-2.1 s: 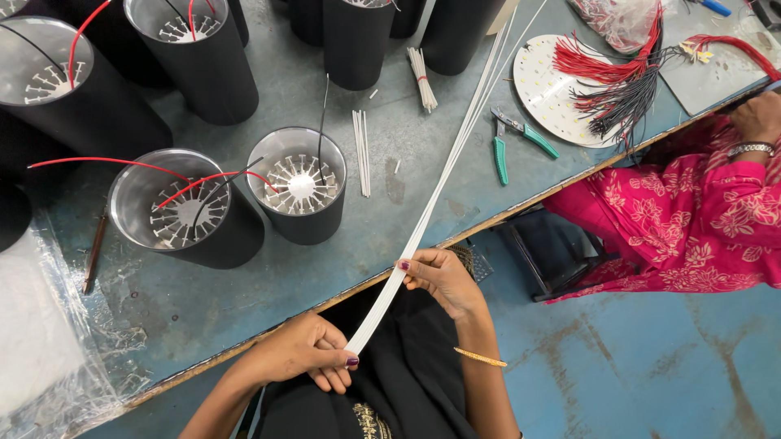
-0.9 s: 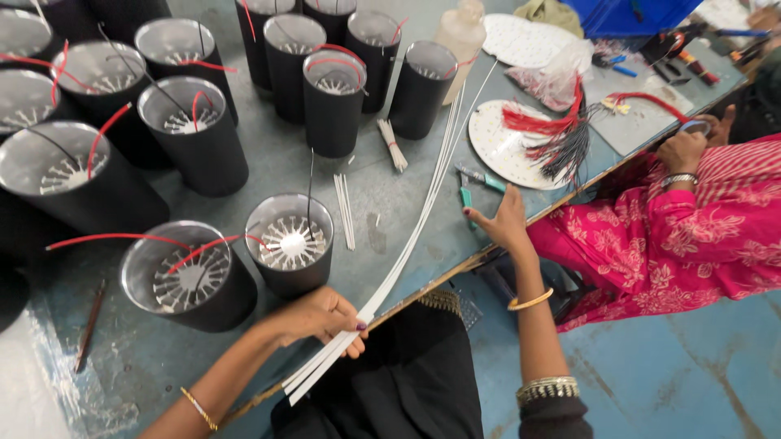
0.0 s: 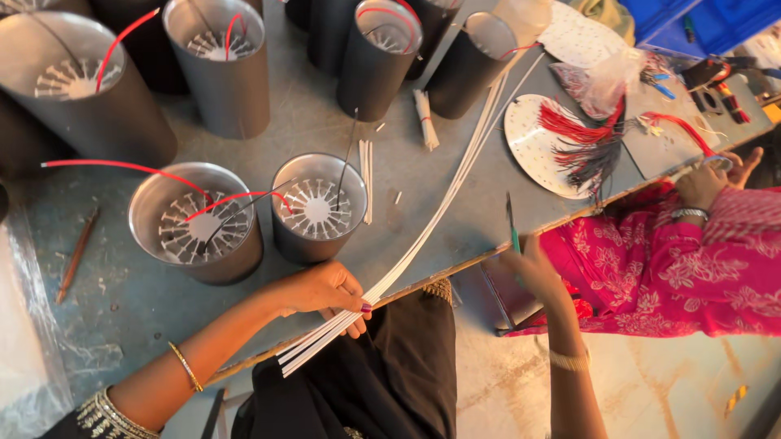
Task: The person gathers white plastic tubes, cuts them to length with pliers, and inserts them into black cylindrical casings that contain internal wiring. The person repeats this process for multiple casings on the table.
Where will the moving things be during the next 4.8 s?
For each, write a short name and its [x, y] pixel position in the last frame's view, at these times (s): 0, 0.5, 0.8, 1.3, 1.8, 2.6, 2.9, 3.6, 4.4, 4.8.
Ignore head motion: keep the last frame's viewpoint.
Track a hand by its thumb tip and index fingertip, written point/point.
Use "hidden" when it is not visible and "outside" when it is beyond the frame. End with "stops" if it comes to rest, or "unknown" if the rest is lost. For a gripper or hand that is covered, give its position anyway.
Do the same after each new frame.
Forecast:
bundle of long white tubes: [434, 219] [439, 225] [442, 223] [448, 226] [449, 225] [454, 227] [455, 228] [455, 232] [456, 225] [460, 223]
green-handled cutting pliers: [512, 232] [410, 344] [413, 342] [415, 342] [420, 344] [423, 346] [426, 348] [424, 352] [434, 352] [432, 356]
left hand: [366, 306]/[364, 317] [364, 299]/[365, 310] [361, 299]/[362, 310] [367, 309]/[370, 319] [371, 315]/[375, 324] [375, 323]/[381, 332] [377, 322]/[382, 331] [384, 331]/[383, 340] [389, 335]/[390, 344] [392, 343]/[390, 350]
right hand: [504, 252]/[514, 244] [409, 359]/[379, 328] [405, 353]/[376, 317] [410, 360]/[382, 319] [418, 360]/[394, 349] [418, 364]/[388, 339] [422, 364]/[394, 350] [421, 373]/[388, 349] [426, 374]/[408, 363] [427, 381]/[396, 349]

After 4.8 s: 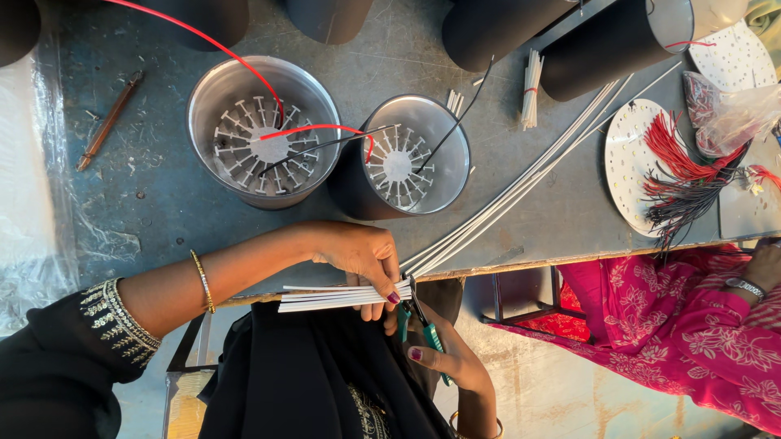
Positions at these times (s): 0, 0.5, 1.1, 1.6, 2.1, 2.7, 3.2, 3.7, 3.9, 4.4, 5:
bundle of long white tubes: [500, 202] [506, 199] [513, 195] [519, 191] [526, 183] [524, 189] stops
green-handled cutting pliers: [416, 320] [415, 323] [416, 326] [417, 327] [424, 331] [421, 337] [428, 338] [505, 345] [514, 356] [569, 289] [599, 235]
bunch of short white tube pieces: hidden hidden hidden hidden hidden hidden [345, 303] [535, 182] [501, 118] [503, 109] [447, 160]
left hand: [393, 302]/[387, 307] [389, 304]/[386, 310] [389, 310]/[383, 316] [389, 314]/[381, 320] [390, 316]/[384, 320] [399, 329]/[386, 331] [404, 332]/[398, 336] [599, 232]/[576, 236] [559, 154]/[546, 159] [603, 185]/[602, 173] [519, 312]/[496, 282]
right hand: [417, 355]/[392, 307] [411, 366]/[389, 313] [410, 376]/[400, 305] [407, 383]/[400, 305] [409, 370]/[403, 340] [426, 392]/[399, 341] [436, 395]/[412, 358] [556, 430]/[507, 351] outside/[523, 375] [600, 348]/[625, 320] [618, 276]/[646, 274]

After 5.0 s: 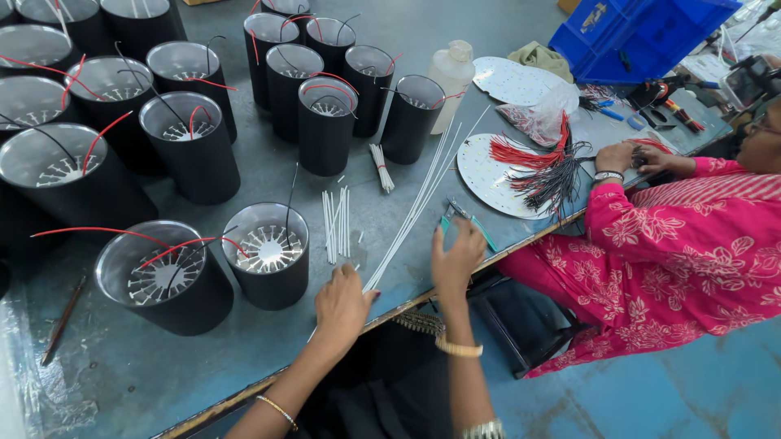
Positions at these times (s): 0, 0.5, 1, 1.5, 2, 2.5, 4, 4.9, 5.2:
bundle of long white tubes: [412, 213] [407, 219] [416, 239] [412, 243] [407, 242] [403, 241] [405, 241] stops
single short white tube: hidden [334, 303] [364, 298] [347, 316] [355, 320] [353, 320] hidden hidden hidden
left hand: [377, 289]/[352, 277] [366, 291]/[358, 291] [384, 311]/[372, 321] [373, 291]/[383, 301] [366, 286]/[376, 304] [364, 301]/[366, 319] [370, 317]/[374, 323] [367, 310]/[377, 311] [368, 311]/[375, 313]
right hand: [436, 232]/[455, 222] [356, 347]/[340, 349] [364, 334]/[348, 339] [370, 337]/[355, 343] [361, 335]/[351, 340] [352, 333]/[340, 334] [357, 337]/[347, 339] [334, 363]/[376, 328] [334, 361]/[376, 325]

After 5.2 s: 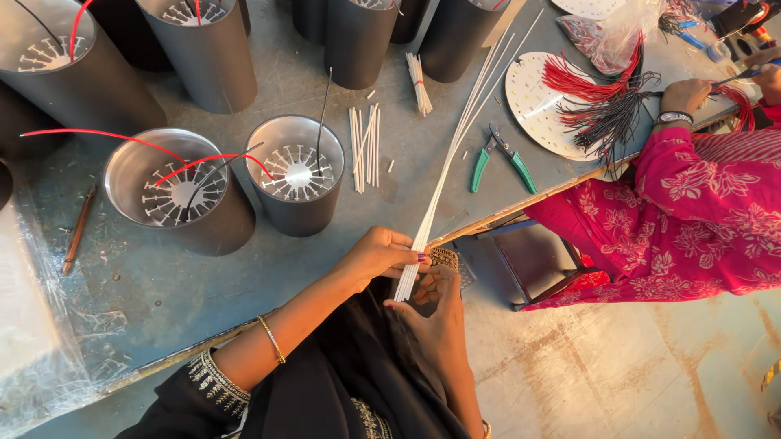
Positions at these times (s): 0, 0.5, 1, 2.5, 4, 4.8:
bundle of long white tubes: [444, 171] [447, 169] [438, 171] [425, 197] [389, 154] [380, 151]
green-handled cutting pliers: [498, 154] [498, 154] [498, 154] [498, 154] [401, 269] [385, 259]
left hand: [421, 255]/[425, 256] [422, 256]/[426, 257] [414, 257]/[418, 257] [382, 276]/[387, 283] [332, 227]/[339, 240] [329, 222]/[337, 233]
right hand: [387, 304]/[429, 270] [392, 299]/[433, 269] [385, 300]/[425, 269] [389, 259]/[384, 265] [404, 281]/[378, 264] [374, 269]/[357, 244]

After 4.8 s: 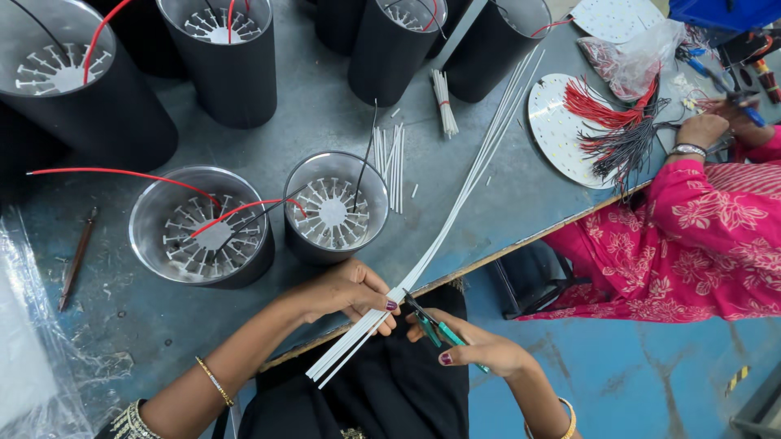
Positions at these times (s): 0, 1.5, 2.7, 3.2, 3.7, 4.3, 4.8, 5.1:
bundle of long white tubes: [448, 224] [442, 221] [436, 213] [442, 205] [449, 199] [453, 198] stops
green-handled cutting pliers: [433, 326] [426, 327] [422, 328] stops
left hand: [392, 304]/[395, 311] [388, 306]/[393, 312] [383, 310]/[392, 317] [384, 314]/[392, 322] [384, 314]/[394, 322] [384, 317]/[393, 327] stops
right hand: [445, 363]/[411, 316] [435, 361]/[417, 347] [429, 361]/[415, 342] [429, 363]/[400, 327] [432, 371]/[402, 327] [437, 372]/[403, 325] [435, 374]/[405, 331] [432, 391]/[404, 333]

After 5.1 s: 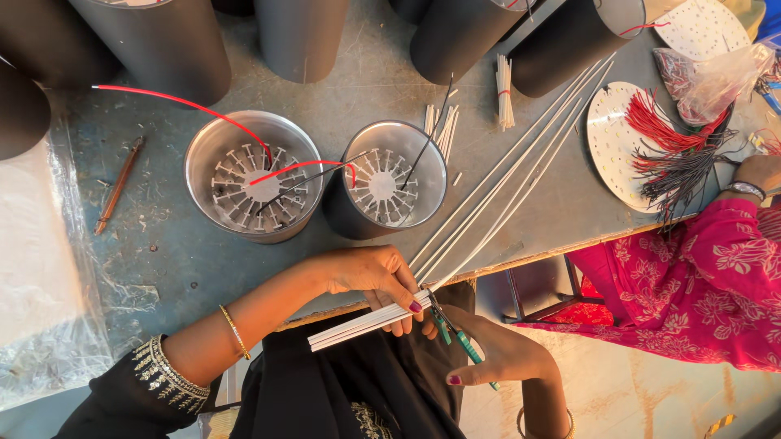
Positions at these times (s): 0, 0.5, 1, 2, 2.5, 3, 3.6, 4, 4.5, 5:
bundle of long white tubes: [509, 185] [508, 189] [504, 187] [508, 187] [511, 193] [580, 253] [643, 266] [647, 278] stops
green-handled cutting pliers: [448, 324] [446, 327] [448, 327] [445, 330] [447, 336] [478, 406] [545, 415] [595, 438] [562, 350] [546, 341]
bunch of short white tube pieces: hidden hidden hidden hidden [369, 326] [402, 380] [483, 373] [476, 371] [463, 365] [500, 337]
left hand: [413, 306]/[417, 315] [411, 310]/[414, 319] [407, 306]/[413, 312] [408, 312]/[411, 319] [411, 314]/[414, 323] [447, 382]/[445, 383] [525, 354]/[519, 350] [512, 361]/[512, 363] [483, 358]/[482, 366] [527, 312]/[528, 303]
right hand: [449, 385]/[424, 320] [452, 379]/[425, 327] [450, 361]/[433, 339] [449, 373]/[421, 328] [454, 373]/[425, 332] outside/[443, 386] [527, 438]/[534, 389] outside/[556, 407] [573, 372]/[526, 340] [555, 362]/[518, 332]

